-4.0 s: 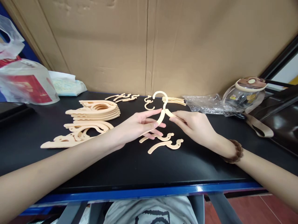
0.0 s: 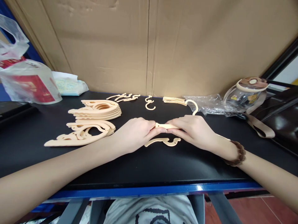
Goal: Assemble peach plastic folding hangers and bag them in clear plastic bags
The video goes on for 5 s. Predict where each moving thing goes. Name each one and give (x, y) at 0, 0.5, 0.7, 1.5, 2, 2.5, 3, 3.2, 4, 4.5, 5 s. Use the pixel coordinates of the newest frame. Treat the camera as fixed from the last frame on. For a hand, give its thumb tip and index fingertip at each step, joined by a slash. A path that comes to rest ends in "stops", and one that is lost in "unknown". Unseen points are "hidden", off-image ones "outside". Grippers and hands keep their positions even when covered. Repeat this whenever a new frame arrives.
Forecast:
peach folding hanger body with hook: (191, 121) (183, 124) (181, 124) (181, 124) (181, 124) (180, 126) (180, 126) (180, 126) (174, 128) (167, 122) (166, 127)
peach notched hanger end piece: hidden hidden hidden hidden (153, 129) (153, 126) (154, 123) (153, 123) (155, 127) hidden hidden
left hand: (165, 129)/(149, 137) (164, 131)/(150, 139) (167, 129)/(149, 138) (167, 128)/(157, 122) (160, 129)/(160, 122) (159, 119)/(157, 117) (170, 131)/(161, 120) (169, 130)/(160, 118) (167, 135)/(165, 125) (150, 132)/(163, 126) (144, 122)/(156, 126)
right hand: (169, 130)/(166, 129) (169, 130)/(168, 130) (168, 130)/(168, 129) (168, 129)/(168, 128) (167, 129)/(168, 129) (167, 131)/(168, 129) (168, 130)/(168, 129) (168, 130)/(168, 129) (165, 136)/(166, 133) (170, 126)/(169, 119) (168, 130)/(164, 126)

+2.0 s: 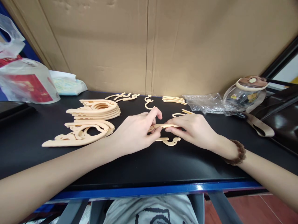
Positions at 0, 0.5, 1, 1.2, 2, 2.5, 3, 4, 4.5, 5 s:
peach folding hanger body with hook: (181, 124) (179, 125) (179, 125) (179, 125) (173, 127) (167, 121) (165, 126) (148, 135) (139, 140) (142, 134)
peach notched hanger end piece: (152, 129) (153, 126) (153, 123) (153, 122) (154, 127) hidden hidden hidden hidden hidden
peach notched hanger end piece: (163, 140) (163, 140) (163, 140) (163, 140) (163, 140) (163, 140) (163, 140) (162, 137) (174, 127) (175, 123)
left hand: (159, 128)/(160, 122) (158, 118)/(157, 117) (169, 131)/(160, 120) (169, 130)/(159, 118) (166, 134)/(164, 125) (150, 132)/(163, 125) (143, 121)/(155, 126) (140, 120)/(150, 115) (146, 122)/(155, 119) (162, 136)/(162, 132)
right hand: (167, 128)/(168, 128) (167, 130)/(167, 129) (167, 130)/(168, 128) (167, 130)/(168, 129) (165, 135)/(165, 132) (170, 126)/(169, 119) (168, 129)/(164, 125) (171, 144)/(161, 124) (178, 129)/(173, 122) (182, 120)/(178, 126)

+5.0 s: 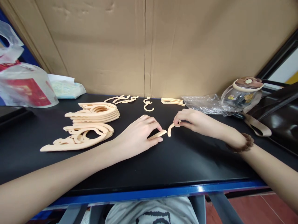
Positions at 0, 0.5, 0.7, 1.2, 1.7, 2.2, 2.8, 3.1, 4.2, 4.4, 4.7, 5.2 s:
peach folding hanger body with hook: (142, 137) (137, 133) (137, 133) (134, 132) (133, 132) (131, 133) (133, 129) (134, 129) stops
peach notched hanger end piece: (174, 125) (178, 130) (181, 137) (184, 129) (184, 129) (179, 129) (175, 126) (176, 127) (179, 130) (179, 130) (185, 130) (184, 133)
left hand: (162, 138)/(162, 134) (164, 135)/(160, 135) (163, 132)/(159, 134) (165, 132)/(156, 134) (167, 130)/(159, 133) (168, 131)/(161, 131) (169, 128)/(162, 130) (172, 130)/(164, 131) (174, 132)/(167, 131) (174, 134)/(168, 132) (175, 133)/(170, 131) (174, 133)/(166, 133)
right hand: (181, 122)/(178, 128) (178, 129)/(178, 126) (176, 136)/(181, 135) (182, 128)/(177, 129) (180, 135)/(175, 127) (179, 124)/(174, 129) (173, 127)/(170, 128) (173, 129)/(171, 131) (175, 136)/(176, 133) stops

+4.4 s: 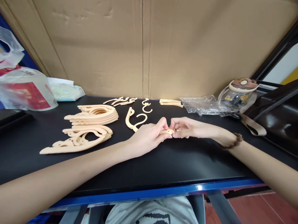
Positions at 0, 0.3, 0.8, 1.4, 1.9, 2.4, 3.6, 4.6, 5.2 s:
peach folding hanger body with hook: (136, 129) (135, 129) (135, 130) (137, 130) (138, 130) (138, 130) (139, 134) (156, 131) (155, 131)
peach notched hanger end piece: (177, 131) (183, 130) (182, 133) (188, 143) (190, 147) (193, 148) (187, 138) (174, 117) (174, 126)
left hand: (172, 135)/(166, 133) (172, 134)/(168, 132) (172, 134)/(165, 134) (174, 141)/(168, 140) (176, 144)/(169, 141) (176, 144)/(170, 143) (175, 143)/(173, 140) (162, 133)/(166, 136) (161, 132)/(164, 135)
right hand: (173, 137)/(174, 135) (175, 134)/(175, 133) (174, 135)/(175, 135) (174, 147)/(181, 147) (174, 156)/(185, 151) (176, 155)/(185, 153) (180, 149)/(184, 138) (187, 118)/(186, 125) (188, 124)/(186, 134)

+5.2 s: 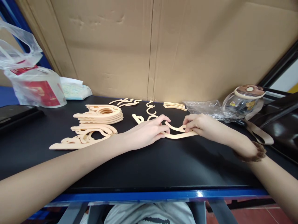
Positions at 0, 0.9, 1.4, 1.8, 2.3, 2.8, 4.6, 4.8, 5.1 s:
peach folding hanger body with hook: (158, 133) (160, 132) (162, 132) (166, 135) (168, 143) (167, 140) (94, 131) (92, 136) (92, 137)
peach notched hanger end piece: (177, 129) (177, 130) (183, 129) (183, 129) (176, 130) (168, 129) hidden hidden hidden
left hand: (165, 135)/(167, 137) (166, 135)/(169, 136) (166, 135)/(169, 135) (167, 137)/(173, 136) (173, 158)/(179, 136) (159, 143)/(164, 123) (99, 134)/(95, 125) (89, 142)/(86, 134) (88, 149)/(92, 139)
right hand: (191, 128)/(189, 138) (187, 129)/(185, 133) (183, 134)/(181, 132) (184, 133)/(180, 133) (181, 129)/(179, 129) (174, 139)/(167, 132) (175, 130)/(171, 126) (174, 133)/(169, 130) (174, 134)/(170, 131)

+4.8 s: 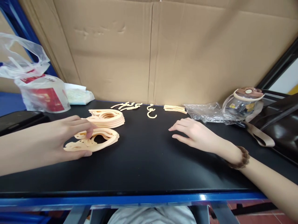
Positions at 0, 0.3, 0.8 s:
left hand: (93, 146)/(90, 138) (92, 153)/(95, 143) (103, 146)/(99, 149)

